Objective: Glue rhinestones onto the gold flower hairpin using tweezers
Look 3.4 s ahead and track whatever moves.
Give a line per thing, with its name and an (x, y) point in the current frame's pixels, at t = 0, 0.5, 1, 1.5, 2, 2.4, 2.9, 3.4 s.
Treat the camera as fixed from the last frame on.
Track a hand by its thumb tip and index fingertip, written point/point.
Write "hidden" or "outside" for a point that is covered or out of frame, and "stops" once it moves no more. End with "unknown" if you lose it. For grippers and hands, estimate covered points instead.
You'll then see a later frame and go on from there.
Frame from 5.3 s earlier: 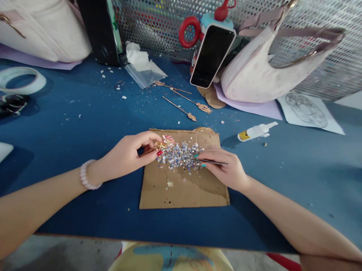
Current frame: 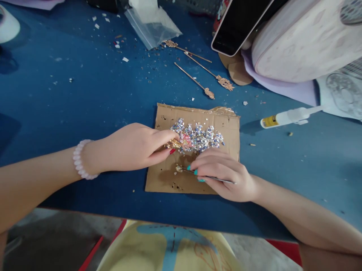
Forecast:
metal tweezers: (209, 176) (209, 177) (210, 177) (209, 178) (210, 178) (213, 172) (216, 168) (219, 167)
right hand: (199, 175)/(196, 177) (199, 177)/(196, 180) (199, 176)/(197, 179) (199, 176)/(196, 180) (200, 176)/(197, 180) (203, 171)/(200, 174) (206, 164)/(203, 171) (207, 163)/(204, 172)

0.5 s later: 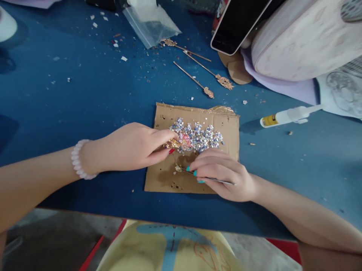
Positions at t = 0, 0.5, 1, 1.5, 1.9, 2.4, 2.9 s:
metal tweezers: (209, 177) (209, 176) (209, 177) (209, 177) (212, 172) (216, 168) (218, 167)
right hand: (199, 176)/(195, 179) (199, 175)/(196, 178) (198, 176)/(196, 180) (199, 176)/(196, 179) (203, 171)/(200, 174) (206, 164)/(203, 171) (206, 163)/(204, 171)

